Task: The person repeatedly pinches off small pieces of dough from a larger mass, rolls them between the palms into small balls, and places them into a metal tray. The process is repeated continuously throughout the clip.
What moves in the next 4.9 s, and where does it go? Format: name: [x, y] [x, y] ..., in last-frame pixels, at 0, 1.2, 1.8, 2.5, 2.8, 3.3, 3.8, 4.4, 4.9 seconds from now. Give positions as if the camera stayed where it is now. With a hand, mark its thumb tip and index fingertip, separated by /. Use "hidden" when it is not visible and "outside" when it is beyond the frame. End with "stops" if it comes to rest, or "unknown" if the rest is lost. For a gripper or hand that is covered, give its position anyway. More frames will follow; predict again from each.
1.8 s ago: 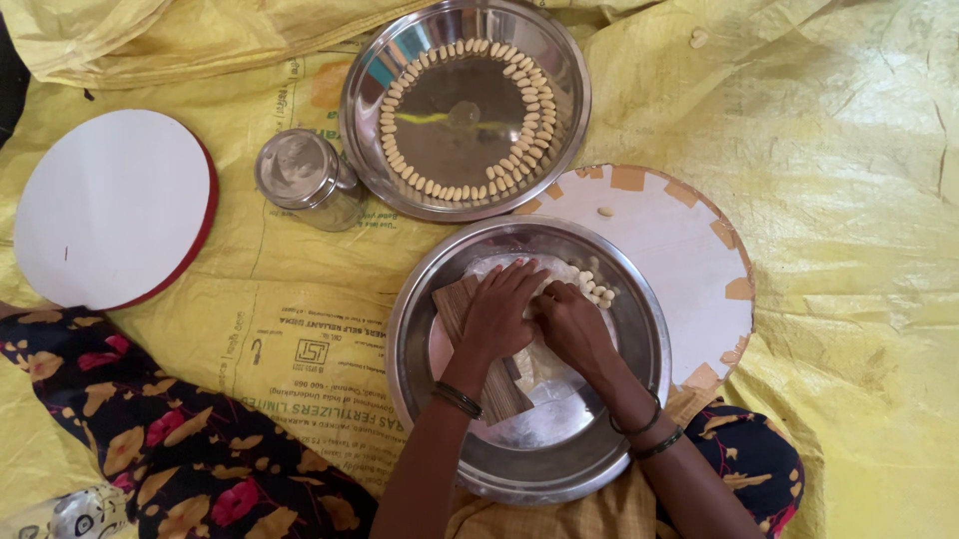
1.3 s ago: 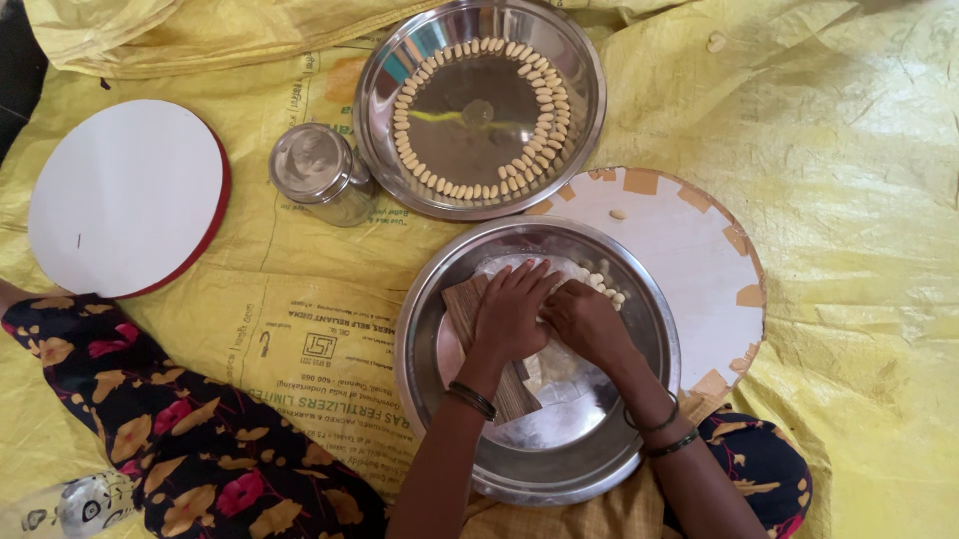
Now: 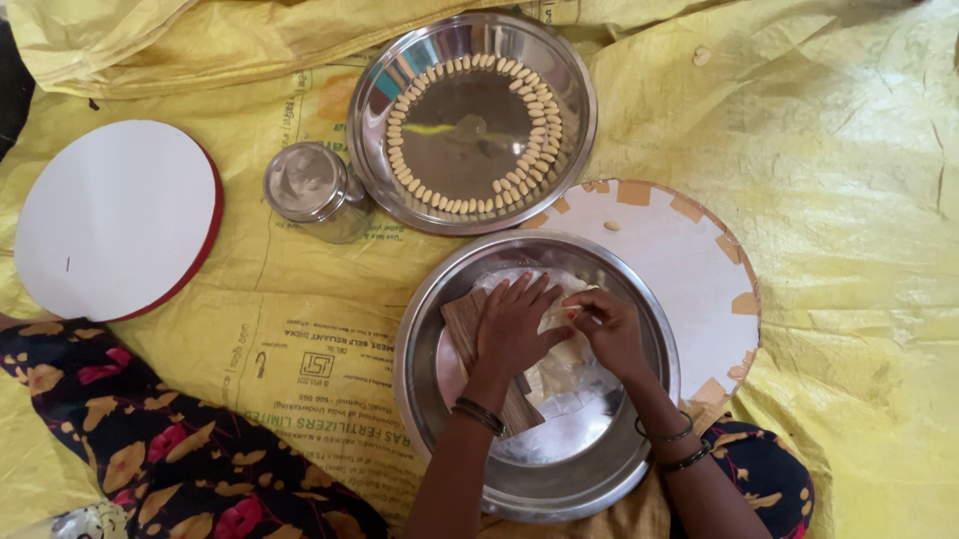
small pale dough piece: [572, 310] [602, 279] [597, 284] hidden hidden hidden hidden hidden hidden
left hand: [571, 333]/[559, 287] [562, 307]/[558, 283] [560, 306]/[556, 285] [538, 251]/[563, 233] [533, 242]/[582, 221] [520, 231]/[577, 210] [514, 229]/[576, 210] [508, 235]/[571, 213] [502, 234]/[565, 212]
right hand: [577, 317]/[568, 303] [601, 282]/[595, 267] [600, 287]/[597, 273] [584, 314]/[573, 280] [592, 340]/[577, 286] [577, 351]/[559, 301] [572, 348]/[567, 281] [566, 337]/[568, 278] [570, 354]/[549, 303]

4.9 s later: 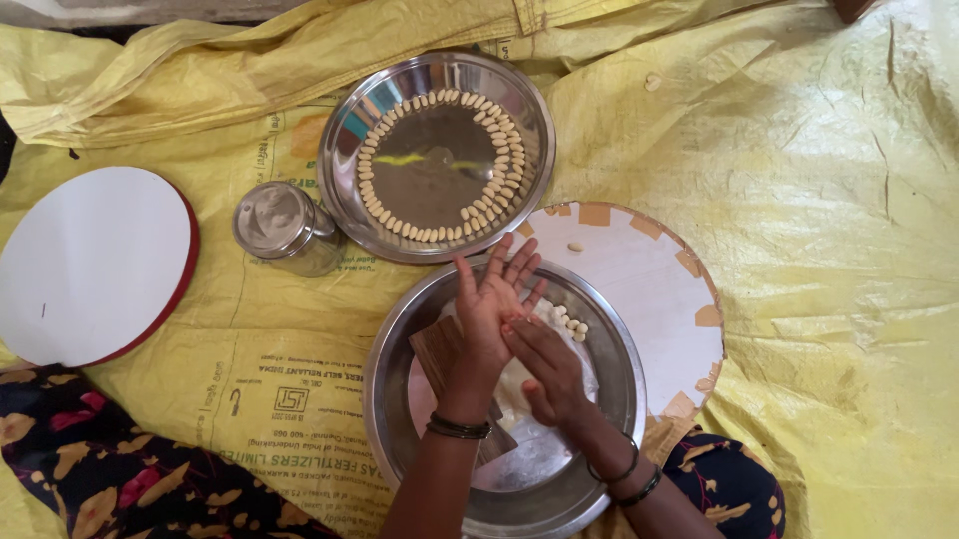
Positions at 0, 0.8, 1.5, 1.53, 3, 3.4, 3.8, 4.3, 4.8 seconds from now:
left hand: [458, 259]/[519, 235] [447, 266]/[510, 236] [470, 262]/[531, 237] [474, 262]/[535, 239] [477, 265]/[531, 248] [519, 316]/[519, 307] [519, 344]/[512, 309] [522, 372]/[513, 307] [517, 370]/[514, 308]
right hand: [526, 371]/[505, 324] [519, 359]/[518, 305] [538, 361]/[529, 310] [538, 362]/[532, 309] [545, 330]/[539, 310] [581, 298]/[578, 283] [568, 304]/[559, 290] [520, 365]/[513, 343] [521, 352]/[522, 348]

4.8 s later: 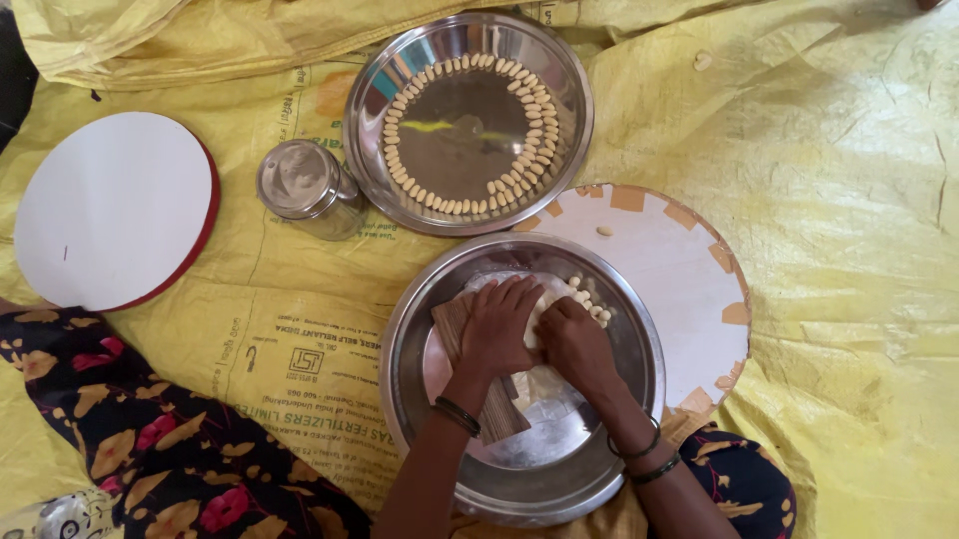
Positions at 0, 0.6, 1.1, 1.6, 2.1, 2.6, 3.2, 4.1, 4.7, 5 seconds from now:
small pale dough piece: hidden hidden [559, 315] [577, 284] [586, 278] [579, 284] [571, 289] hidden hidden hidden
left hand: [536, 350]/[539, 287] [549, 350]/[544, 289] [560, 353]/[545, 290] [564, 354]/[547, 289] [565, 352]/[546, 289] [565, 352]/[546, 288] [540, 289]/[532, 267] [486, 231]/[553, 214] stops
right hand: [543, 333]/[544, 329] [547, 337]/[539, 316] [556, 321]/[550, 310] [582, 296]/[583, 276] [584, 282]/[577, 269] [585, 279]/[574, 267] [576, 274]/[568, 272] [538, 367]/[524, 298] [534, 347]/[539, 282] [535, 346]/[536, 285]

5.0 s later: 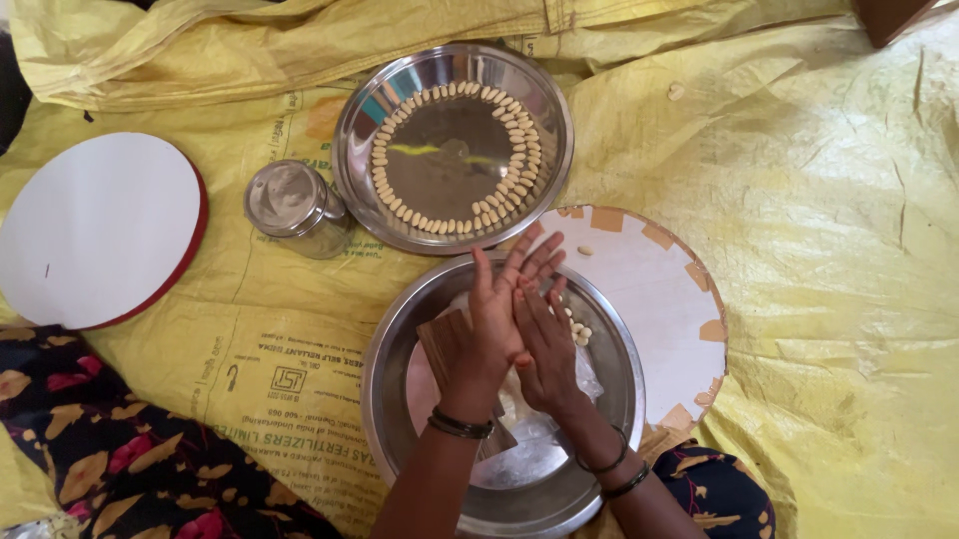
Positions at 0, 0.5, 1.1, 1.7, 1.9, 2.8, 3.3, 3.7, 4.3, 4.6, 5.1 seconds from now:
left hand: [470, 247]/[537, 227] [468, 245]/[538, 226] [483, 253]/[550, 240] [472, 253]/[539, 237] [468, 252]/[536, 234] [531, 266]/[545, 249] [535, 333]/[539, 329] [515, 337]/[526, 318] [504, 334]/[522, 313] [508, 333]/[528, 316] [511, 334]/[532, 316]
right hand: [520, 360]/[522, 301] [515, 375]/[510, 316] [515, 373]/[524, 302] [520, 358]/[526, 300] [524, 369]/[508, 316] [551, 315]/[557, 304] [601, 294]/[601, 284] [576, 306]/[568, 293] [520, 346]/[518, 341] [529, 337]/[521, 330] [534, 340]/[523, 330]

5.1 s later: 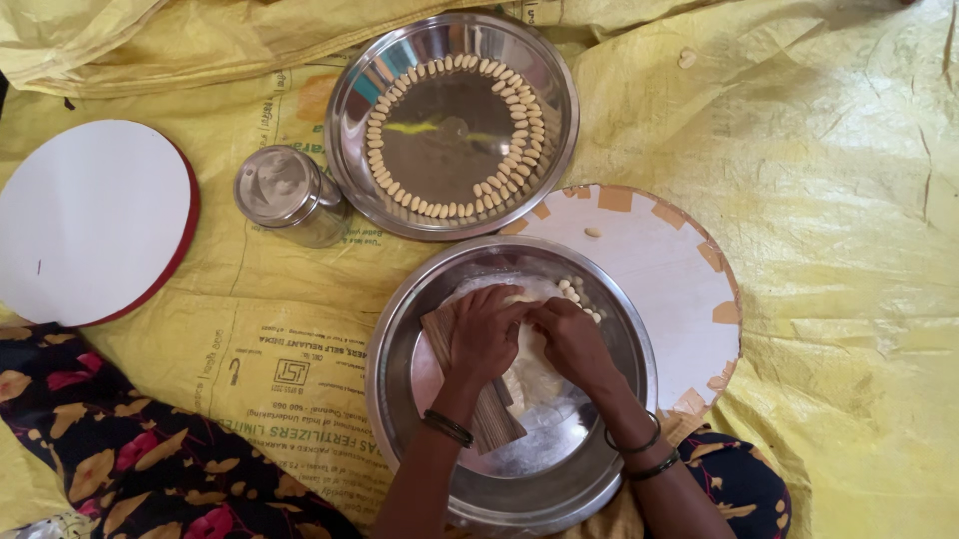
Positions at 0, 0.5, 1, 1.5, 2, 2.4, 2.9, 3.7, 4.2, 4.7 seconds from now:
right hand: [540, 327]/[529, 317] [540, 329]/[528, 317] [545, 335]/[536, 326] [548, 335]/[537, 323] [550, 329]/[545, 322] [577, 304]/[567, 290] [575, 303]/[572, 274] [548, 325]/[544, 323] [577, 301]/[566, 298] [574, 297]/[570, 284]

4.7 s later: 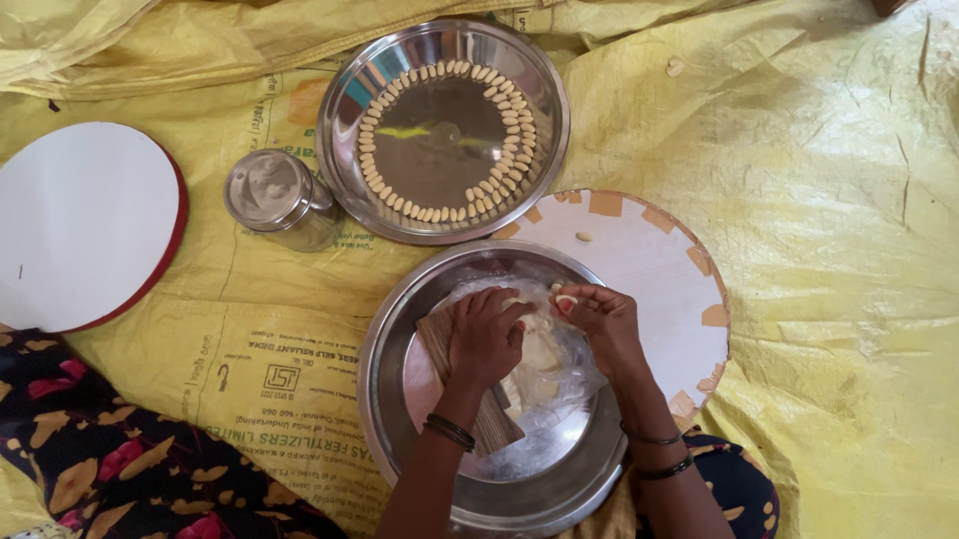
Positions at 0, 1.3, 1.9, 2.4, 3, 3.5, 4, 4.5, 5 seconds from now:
small pale dough piece: [565, 301] [561, 295] [550, 287] hidden hidden hidden hidden hidden hidden
left hand: [519, 327]/[531, 308] [520, 329]/[532, 310] [499, 281]/[509, 256] [469, 244]/[533, 219] [482, 243]/[544, 223] stops
right hand: [565, 302]/[561, 289] [564, 295]/[559, 282] [571, 283]/[549, 279] [532, 352]/[514, 309] [542, 351]/[523, 301] [535, 339]/[537, 288] [541, 358]/[517, 302] [540, 349]/[547, 283] [540, 364]/[523, 298]

